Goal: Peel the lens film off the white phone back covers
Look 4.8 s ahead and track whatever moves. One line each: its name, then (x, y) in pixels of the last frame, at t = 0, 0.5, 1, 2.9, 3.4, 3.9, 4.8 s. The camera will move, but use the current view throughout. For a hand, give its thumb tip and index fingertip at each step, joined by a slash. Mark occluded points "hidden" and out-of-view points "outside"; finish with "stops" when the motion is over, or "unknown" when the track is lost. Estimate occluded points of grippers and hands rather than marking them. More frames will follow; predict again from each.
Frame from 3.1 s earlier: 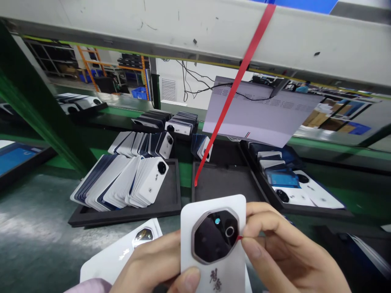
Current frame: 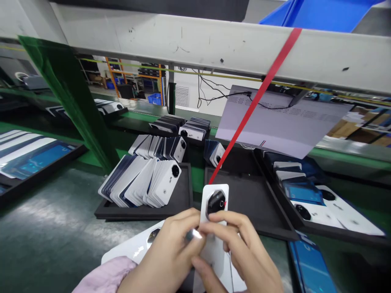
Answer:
white phone back cover: (214, 240) (220, 246) (229, 258) hidden outside hidden hidden
white phone back cover: (136, 248) (136, 248) (136, 248) (136, 248) (136, 248) (136, 248) (159, 255)
clear lens film: (195, 237) (250, 231) (231, 222) hidden hidden hidden hidden
small red sticker: (225, 203) (235, 209) (244, 214) hidden hidden hidden hidden
left hand: (209, 226)/(209, 249) (216, 223)/(217, 254) (224, 245)/(244, 262) unknown

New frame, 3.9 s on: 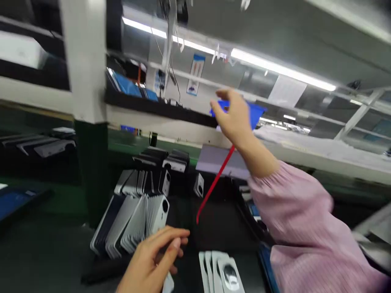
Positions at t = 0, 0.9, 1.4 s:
white phone back cover: (167, 283) outside outside
left hand: (181, 235)/(190, 235) outside/(163, 282) outside
right hand: (214, 108)/(217, 99) outside (237, 290)/outside

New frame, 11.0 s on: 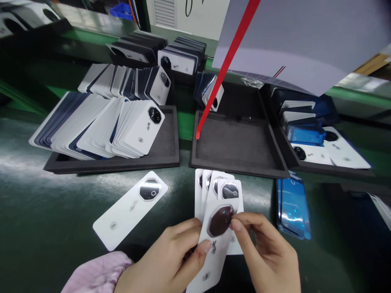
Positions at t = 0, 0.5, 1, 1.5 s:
white phone back cover: (213, 246) (233, 231) (243, 227) (245, 222)
white phone back cover: (131, 209) (131, 209) (139, 208) (206, 247)
clear lens film: (221, 221) (233, 201) (239, 199) (241, 200)
clear lens film: (150, 189) (150, 189) (156, 193) (209, 206)
left hand: (211, 241)/(217, 259) (174, 211)/(169, 187) (154, 205)/(140, 187) (210, 223)/(208, 213)
right hand: (232, 220)/(233, 225) (241, 209)/(239, 220) (246, 205)/(246, 194) (217, 236)/(208, 233)

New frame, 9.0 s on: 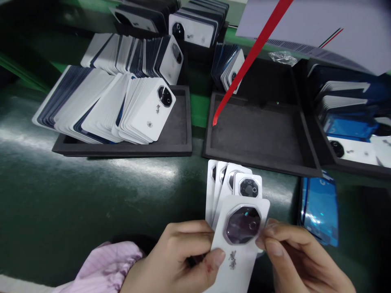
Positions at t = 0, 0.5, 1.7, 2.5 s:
white phone back cover: (233, 256) (234, 258) (236, 233) (235, 259)
stack of white phone back covers: (220, 189) (220, 189) (233, 212) (234, 230)
clear lens film: hidden hidden (234, 201) (235, 227)
left hand: (222, 250)/(225, 285) (224, 251)/(222, 285) (232, 241)/(226, 202) (221, 233)/(209, 194)

